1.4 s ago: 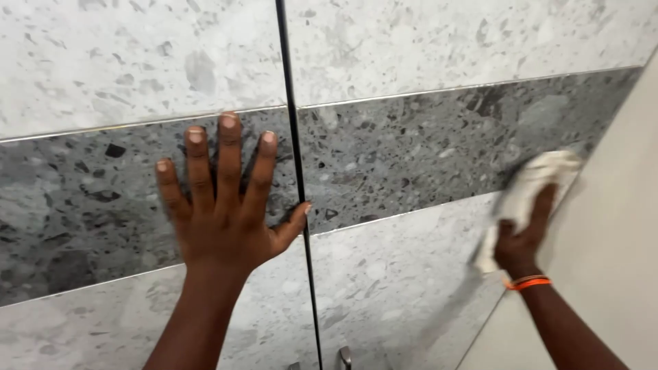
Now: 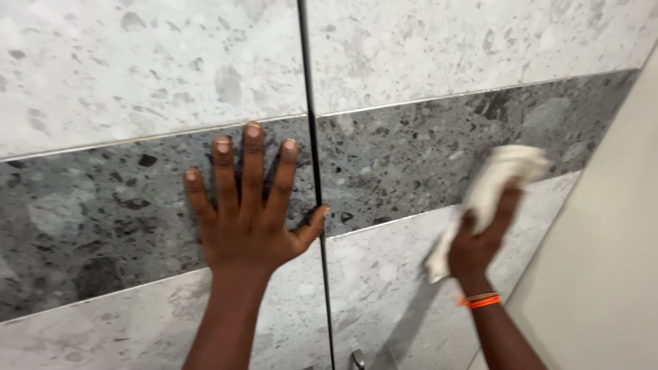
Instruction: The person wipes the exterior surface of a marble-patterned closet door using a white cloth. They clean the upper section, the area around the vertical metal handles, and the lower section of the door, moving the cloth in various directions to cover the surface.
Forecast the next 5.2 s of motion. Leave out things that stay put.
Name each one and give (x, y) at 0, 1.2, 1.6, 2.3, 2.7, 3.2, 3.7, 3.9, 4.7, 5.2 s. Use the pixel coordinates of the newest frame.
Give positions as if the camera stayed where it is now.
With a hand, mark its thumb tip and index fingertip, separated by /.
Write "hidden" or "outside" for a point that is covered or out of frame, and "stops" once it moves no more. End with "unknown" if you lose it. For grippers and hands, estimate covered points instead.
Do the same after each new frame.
folded white cloth: (485, 203) (349, 230) (329, 224) (290, 237) (267, 275) (259, 260) (187, 279) (165, 305) (36, 327) outside
left hand: (322, 204)/(290, 142) (295, 197)/(286, 144) (319, 210)/(283, 146) (321, 254)/(319, 233) (320, 273)/(291, 236) (312, 244)/(257, 221) (245, 273)/(189, 243) (213, 280)/(148, 249) (129, 313)/(40, 278) (73, 337)/outside
right hand: (458, 213)/(494, 183) (335, 252)/(345, 215) (290, 258)/(322, 216) (299, 284)/(301, 247) (344, 256)/(354, 222) (340, 251)/(354, 219) (337, 254)/(369, 209) (327, 257)/(369, 206) (330, 253)/(372, 203) (333, 251)/(374, 202)

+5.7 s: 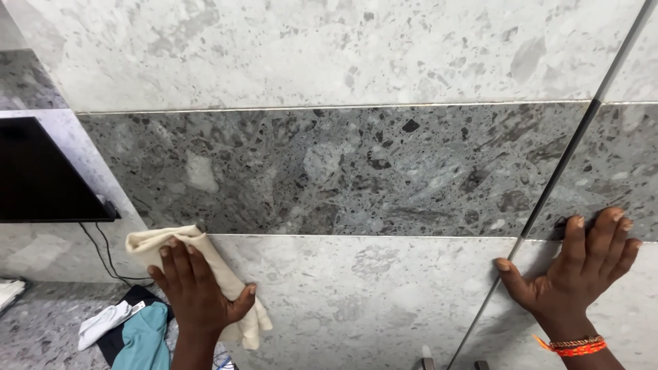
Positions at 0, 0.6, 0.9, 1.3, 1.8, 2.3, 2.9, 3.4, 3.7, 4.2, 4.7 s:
folded white cloth: (200, 283) (207, 281) (204, 268) (209, 275) (214, 290) (215, 284) (233, 291) (243, 282) (256, 280) (277, 286) (307, 286)
left hand: (250, 281)/(185, 246) (250, 277)/(197, 244) (241, 272)/(203, 241) (248, 281)/(206, 252) (257, 298)/(217, 268) (264, 294)/(224, 262) (279, 301)/(243, 270) (301, 300)/(256, 267) (315, 298)/(273, 262) (331, 304)/(295, 272) (357, 302)/(320, 270)

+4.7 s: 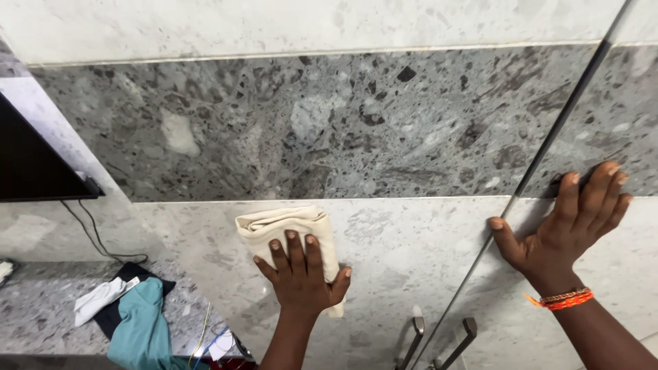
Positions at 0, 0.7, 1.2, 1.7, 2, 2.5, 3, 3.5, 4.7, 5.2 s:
folded white cloth: (294, 254) (323, 252) (352, 255) (382, 253) (395, 243) (391, 250) (425, 243) (459, 242) (515, 255) (514, 265)
left hand: (345, 268)/(307, 237) (374, 262)/(342, 233) (395, 268)/(375, 237) (423, 267)/(403, 231) (408, 264)/(403, 227) (344, 229)/(343, 192) (347, 234)/(345, 193) (347, 234)/(344, 194) (350, 238)/(346, 198) (355, 242)/(349, 199)
right hand: (495, 219)/(568, 176) (492, 215)/(567, 173) (490, 212)/(564, 171) (451, 249)/(508, 205) (371, 294)/(401, 232) (349, 266)/(378, 227) (406, 258)/(409, 223) (446, 252)/(457, 218) (476, 251)/(526, 227) (491, 266)/(524, 239)

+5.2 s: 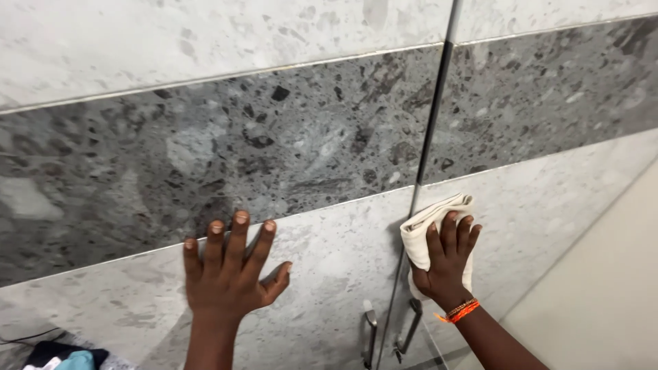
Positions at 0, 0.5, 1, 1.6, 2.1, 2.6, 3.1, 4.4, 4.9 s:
folded white cloth: (438, 243) (430, 229) (463, 227) (508, 212) (479, 216) (475, 226) (536, 199) hidden hidden
left hand: (289, 260)/(271, 219) (287, 260)/(270, 222) (288, 262)/(270, 223) (283, 264)/(262, 224) (319, 250)/(274, 221) (406, 245)/(381, 209) (400, 246)/(373, 210) (405, 247)/(376, 205) (431, 224)/(409, 187)
right hand: (421, 248)/(441, 218) (413, 234)/(439, 200) (433, 225)/(473, 198) (484, 207)/(532, 179) (447, 227)/(469, 194) (440, 231)/(476, 198) (497, 206)/(542, 176) unknown

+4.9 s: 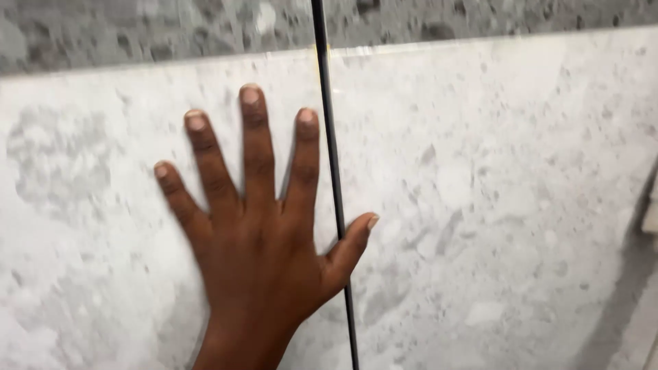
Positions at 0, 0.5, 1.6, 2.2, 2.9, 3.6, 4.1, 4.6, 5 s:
folded white cloth: hidden (650, 157) (640, 275) (620, 300) (537, 313) (609, 255) (567, 253) (620, 204) (504, 235)
left hand: (368, 212)/(303, 115) (369, 233)/(312, 136) (362, 311)/(309, 233) (360, 306)/(316, 227) (364, 300)/(327, 228) (367, 285)/(332, 216) (356, 285)/(321, 214) (364, 283)/(325, 208) (360, 289)/(322, 216)

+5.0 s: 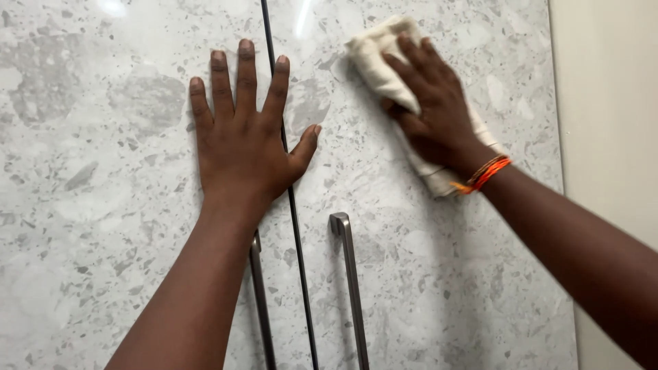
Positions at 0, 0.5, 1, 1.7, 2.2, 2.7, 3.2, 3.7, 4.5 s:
folded white cloth: (419, 105) (533, 107) (358, 126) (437, 89) (329, 120) (317, 119) (302, 110) (297, 119) (154, 138)
left hand: (313, 129)/(281, 58) (317, 125)/(284, 54) (304, 127)/(275, 58) (303, 127)/(276, 59) (297, 130)/(272, 67) (287, 141)/(270, 76) (396, 121)/(328, 60) (392, 182)/(320, 89) (224, 215)/(196, 120)
right hand: (388, 103)/(391, 53) (514, 82)/(542, 53) (325, 120)/(331, 57) (418, 56)/(449, 37) (305, 133)/(328, 65) (292, 125)/(312, 63) (313, 119)/(334, 56) (316, 143)/(327, 81) (294, 160)/(300, 107)

